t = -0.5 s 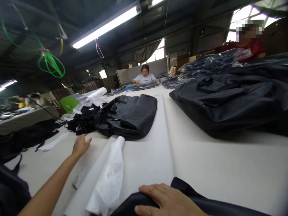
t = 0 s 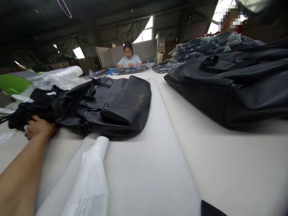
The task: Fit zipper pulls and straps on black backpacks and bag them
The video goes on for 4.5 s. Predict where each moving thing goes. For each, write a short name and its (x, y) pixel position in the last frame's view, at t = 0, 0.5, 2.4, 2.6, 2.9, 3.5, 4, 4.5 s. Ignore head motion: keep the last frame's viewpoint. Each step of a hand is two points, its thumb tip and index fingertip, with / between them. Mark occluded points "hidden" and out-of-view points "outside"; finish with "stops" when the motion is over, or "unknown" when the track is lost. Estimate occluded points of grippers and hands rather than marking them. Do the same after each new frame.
black shoulder strap with clips: (34, 122) (39, 147) hidden hidden hidden hidden hidden hidden
black strap bundle: hidden (5, 157) outside stops
left hand: (56, 119)/(37, 119) (34, 168)/(37, 160) unknown

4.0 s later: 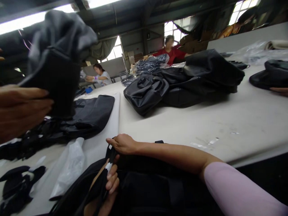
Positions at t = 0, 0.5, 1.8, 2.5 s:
black backpack: (142, 189) (140, 186) (110, 204) (110, 204)
black shoulder strap with clips: (104, 177) (103, 177) (111, 172) outside
left hand: (109, 170)/(109, 167) (104, 153)/(112, 158) (126, 186)/(127, 177) outside
right hand: (105, 140)/(115, 151) (106, 139)/(115, 144) (83, 172)/(87, 172) outside

